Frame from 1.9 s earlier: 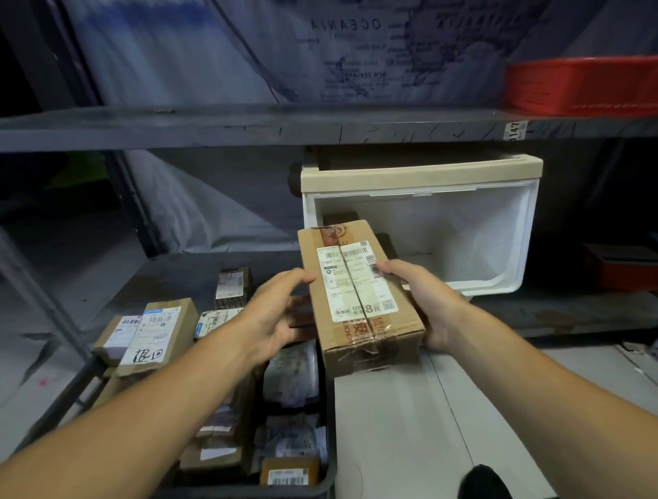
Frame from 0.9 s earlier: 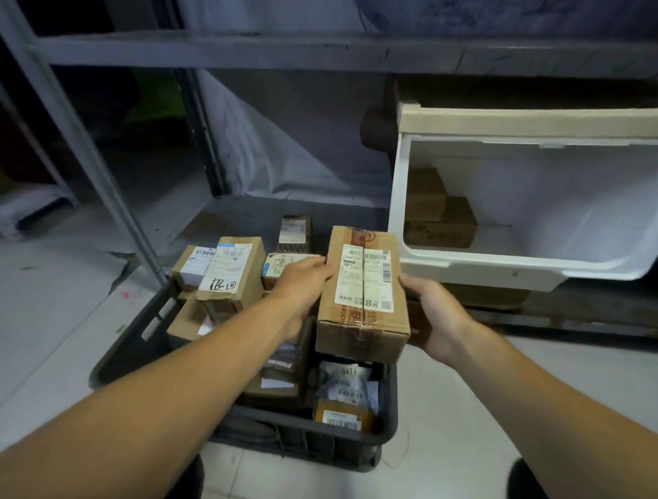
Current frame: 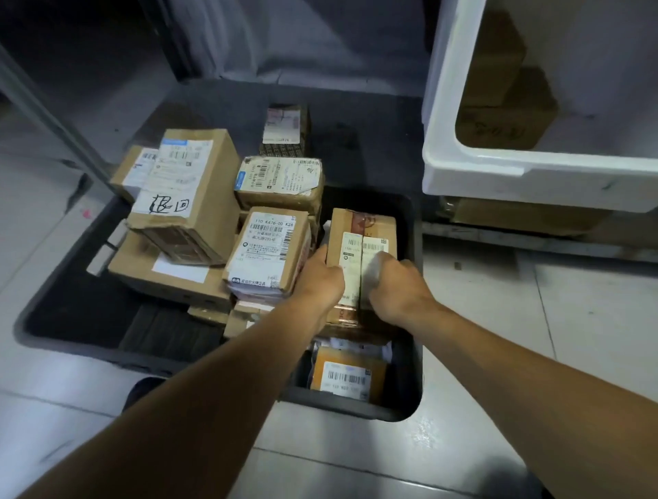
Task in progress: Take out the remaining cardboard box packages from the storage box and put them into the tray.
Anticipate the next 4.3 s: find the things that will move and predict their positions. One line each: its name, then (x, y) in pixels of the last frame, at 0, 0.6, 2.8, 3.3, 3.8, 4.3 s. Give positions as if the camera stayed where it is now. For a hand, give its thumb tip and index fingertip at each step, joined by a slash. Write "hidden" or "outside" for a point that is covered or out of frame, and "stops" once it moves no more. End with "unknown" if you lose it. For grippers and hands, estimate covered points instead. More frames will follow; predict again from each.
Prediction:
long cardboard box with red-printed tape: (360, 268) (361, 264) hidden (359, 281) stops
small cardboard box with scribbled label: (491, 59) (491, 59) (515, 37) (583, 42) outside (620, 82)
left hand: (339, 270)/(348, 247) (342, 269)/(342, 238) (480, 46)/(477, 57) (558, 7)/(535, 18) outside outside/(503, 19)
right hand: (366, 286)/(372, 262) (375, 291)/(374, 262) (538, 54)/(519, 52) (617, 29)/(619, 11) outside outside

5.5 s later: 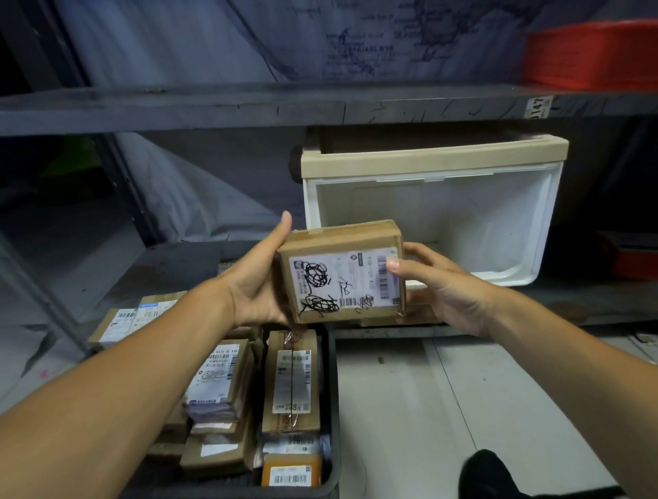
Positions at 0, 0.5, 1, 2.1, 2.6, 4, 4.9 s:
small cardboard box with scribbled label: (342, 273) (355, 275) (353, 256) (312, 290) (285, 337) (308, 345) (308, 345)
left hand: (293, 219)/(328, 261) (321, 254)/(327, 263) (340, 246)/(343, 254) (282, 272)/(295, 277) (262, 310)/(279, 320) (313, 321)/(306, 262) (412, 263)/(395, 228)
right hand: (386, 267)/(380, 253) (394, 240)/(381, 283) (383, 227)/(385, 228) (344, 272)/(334, 278) (312, 323)/(303, 332) (336, 316)/(345, 263) (425, 277)/(435, 230)

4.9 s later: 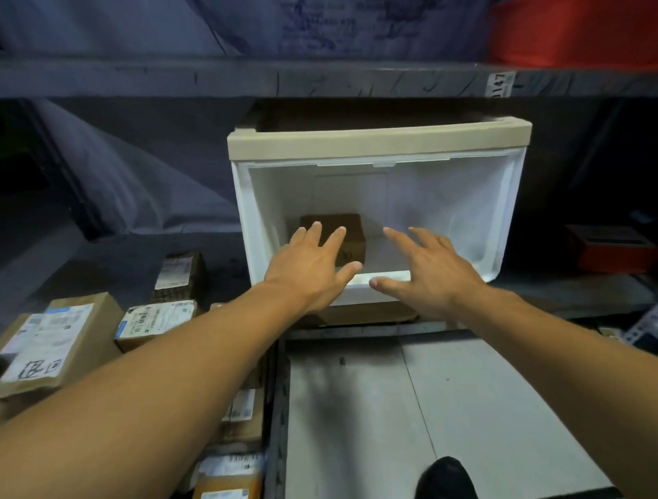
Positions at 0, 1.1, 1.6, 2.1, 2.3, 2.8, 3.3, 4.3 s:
wide cardboard box with calligraphy logo and blue-white label: (337, 236) (332, 240) (354, 225) (353, 245) (330, 265) (283, 251) (285, 253) (295, 238)
left hand: (358, 260)/(342, 221) (316, 221)/(305, 236) (330, 218)/(322, 221) (304, 233)/(287, 239) (270, 241)/(254, 252) (255, 214)/(237, 253) (222, 219)/(226, 236) (238, 218)/(240, 224)
right hand: (370, 277)/(384, 223) (344, 232)/(346, 237) (378, 213)/(383, 209) (399, 226)/(413, 222) (371, 257)/(391, 254) (314, 254)/(342, 252) (364, 231)/(370, 249) (319, 234)/(354, 254)

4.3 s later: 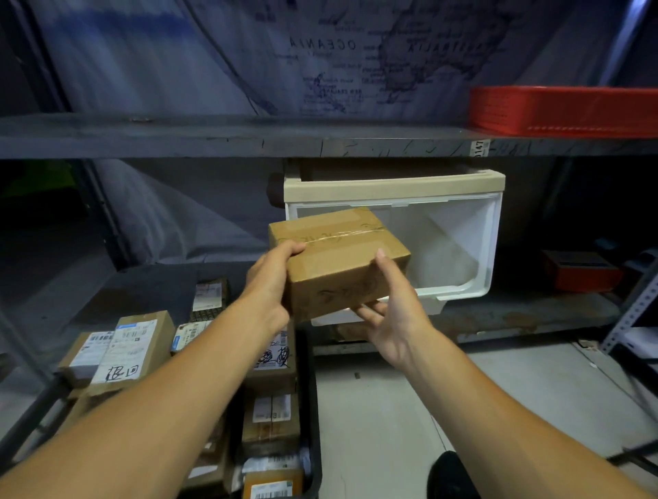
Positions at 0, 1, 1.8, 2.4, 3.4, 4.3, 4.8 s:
wide cardboard box with calligraphy logo and blue-white label: (338, 260) (343, 276) (348, 281) (344, 271) (342, 247) (342, 255) (315, 265)
left hand: (309, 245)/(302, 250) (313, 264)/(311, 246) (308, 248)/(318, 257) (312, 243)/(311, 267) (326, 243)/(318, 250) (318, 246)/(296, 242) (265, 243)/(269, 247)
right hand: (369, 254)/(384, 271) (401, 261)/(374, 293) (413, 242)/(378, 277) (394, 237)/(374, 264) (360, 250)/(362, 267) (354, 260)/(356, 268) (378, 251)/(364, 268)

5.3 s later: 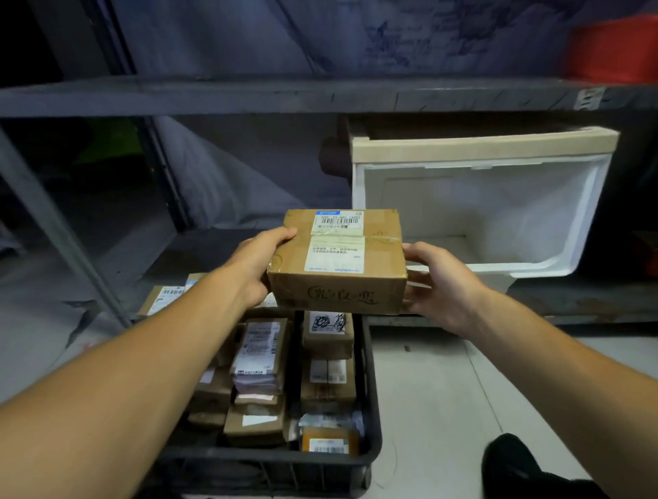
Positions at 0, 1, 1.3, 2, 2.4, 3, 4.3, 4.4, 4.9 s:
wide cardboard box with calligraphy logo and blue-white label: (338, 258) (292, 306) (287, 307) (296, 313) stops
black and tan PURSUE ESSENCE box: (265, 261) (265, 261) (265, 261) (265, 261) (265, 261) (261, 261) (247, 200) (246, 204) (248, 216)
left hand: (297, 232)/(298, 236) (266, 283)/(267, 283) (268, 282)/(248, 268) (258, 229)/(252, 234) (255, 240)/(246, 247) (257, 267)/(255, 268) (241, 242)/(229, 222) (244, 245)/(232, 229) (242, 256)/(228, 224)
right hand: (400, 250)/(384, 252) (324, 291)/(322, 296) (327, 278)/(343, 268) (277, 220)/(291, 223) (264, 240)/(273, 251) (266, 265)/(267, 269) (273, 257)/(270, 206) (277, 258)/(273, 208) (279, 270)/(273, 221)

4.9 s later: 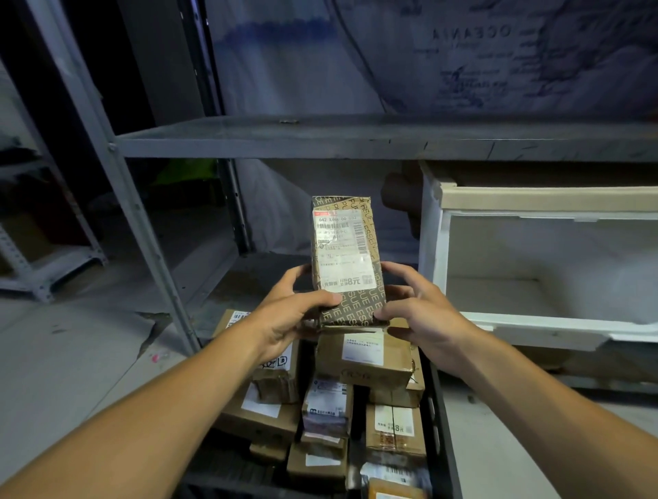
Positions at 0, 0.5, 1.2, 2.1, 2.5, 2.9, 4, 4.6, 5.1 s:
black and tan PURSUE ESSENCE box: (347, 260) (354, 267) (362, 260) (356, 289) (345, 280) (357, 294) (351, 282) (362, 298) (367, 277)
left hand: (340, 300)/(323, 265) (329, 287)/(340, 276) (323, 257)/(329, 260) (312, 271)/(303, 262) (298, 256)/(311, 277) (322, 272)/(314, 265) (311, 259)/(316, 268) (328, 292)/(317, 268) (325, 274)/(335, 290)
right hand: (375, 317)/(371, 266) (367, 280)/(376, 282) (407, 234)/(418, 253) (425, 248)/(397, 293) (399, 252)/(387, 251) (414, 259)/(399, 291) (422, 240)/(393, 282) (413, 259)/(407, 298) (408, 259)/(407, 266)

